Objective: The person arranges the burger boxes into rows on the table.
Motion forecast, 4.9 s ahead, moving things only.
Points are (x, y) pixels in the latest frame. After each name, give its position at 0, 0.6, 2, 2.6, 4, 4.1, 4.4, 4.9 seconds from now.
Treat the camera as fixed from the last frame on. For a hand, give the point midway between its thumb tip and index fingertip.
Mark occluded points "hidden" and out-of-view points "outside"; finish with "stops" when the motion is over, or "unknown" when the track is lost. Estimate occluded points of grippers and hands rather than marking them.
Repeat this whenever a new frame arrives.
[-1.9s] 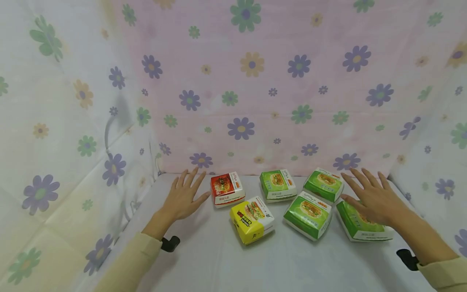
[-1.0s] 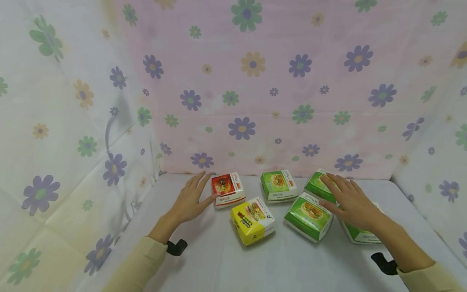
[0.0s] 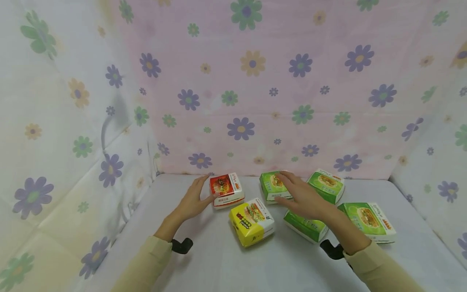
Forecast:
right hand: (271, 185) (249, 175) (228, 177) (232, 186) (239, 192) (239, 194) (238, 190) (239, 196)

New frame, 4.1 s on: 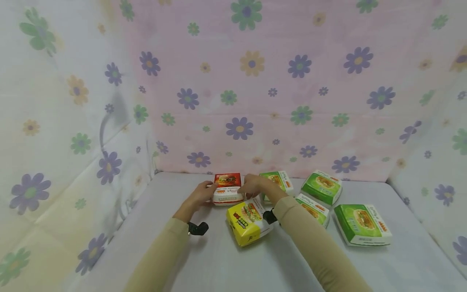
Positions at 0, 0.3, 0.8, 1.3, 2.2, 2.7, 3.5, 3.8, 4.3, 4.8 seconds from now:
red and white burger box: (228, 188) (229, 188) (229, 188) (230, 187) (224, 175) (222, 178) stops
left hand: (210, 184) (209, 183) (211, 188) (213, 187) (208, 176) (207, 178) (199, 178) (207, 189) (224, 210) (232, 216)
right hand: (236, 194) (236, 189) (236, 195) (236, 193) (230, 182) (229, 185) (243, 186) (252, 192) (253, 200) (250, 203)

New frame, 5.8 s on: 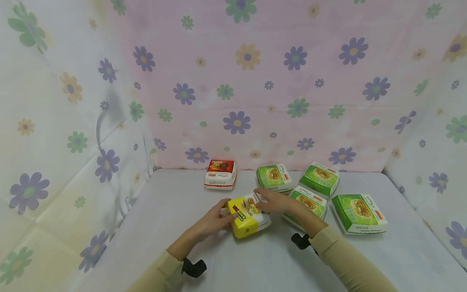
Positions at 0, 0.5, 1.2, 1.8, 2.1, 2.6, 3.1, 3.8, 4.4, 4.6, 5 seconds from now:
yellow and white burger box: (248, 215) (245, 214) (245, 213) (244, 212) (244, 213) (243, 213) (242, 210) (242, 211) (231, 209) (226, 209) (217, 210)
left hand: (230, 207) (227, 202) (226, 207) (225, 207) (225, 203) (225, 202) (226, 204) (231, 212) (221, 211) (216, 211) (208, 212)
right hand: (250, 198) (254, 205) (248, 202) (250, 201) (252, 208) (253, 207) (250, 211) (247, 212) (237, 211) (233, 211) (224, 212)

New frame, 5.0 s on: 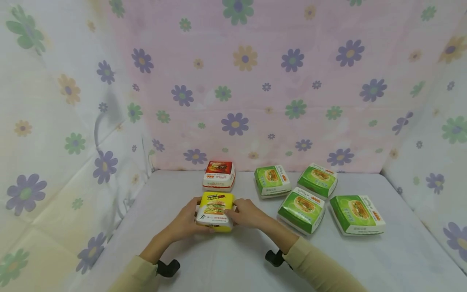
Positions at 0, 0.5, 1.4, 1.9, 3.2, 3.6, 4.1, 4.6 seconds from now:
left hand: (206, 213) (201, 214) (197, 215) (198, 213) (245, 196) (254, 191) (255, 184) (255, 183)
right hand: (222, 213) (218, 214) (220, 219) (231, 218) (279, 198) (286, 189) (286, 169) (281, 162)

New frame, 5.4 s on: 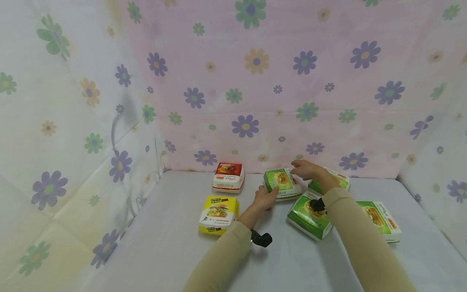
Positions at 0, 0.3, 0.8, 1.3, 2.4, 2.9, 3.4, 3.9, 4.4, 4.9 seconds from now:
left hand: (265, 187) (265, 187) (267, 187) (261, 184) (261, 187) (259, 183) (261, 185) (259, 180) (259, 179) (259, 176)
right hand: (286, 167) (284, 169) (284, 172) (288, 182) (283, 177) (286, 187) (286, 192) (279, 185) (280, 185) (290, 179)

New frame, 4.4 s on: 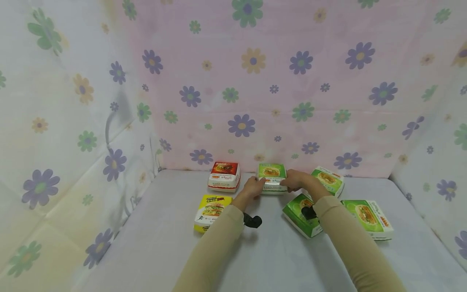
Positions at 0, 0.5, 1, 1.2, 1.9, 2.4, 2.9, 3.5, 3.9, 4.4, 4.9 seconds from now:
green and white burger box: (306, 214) (306, 214) (306, 214) (306, 214) (308, 213) (303, 215) (301, 215) (300, 216) (297, 215) stops
left hand: (255, 179) (255, 175) (272, 199) (279, 205) (287, 209) (282, 205) (280, 207) (278, 210) (273, 204) (275, 209) (274, 208)
right hand: (276, 184) (286, 179) (306, 194) (309, 198) (309, 205) (311, 214) (315, 210) (309, 207) (310, 215) (303, 205) (305, 220)

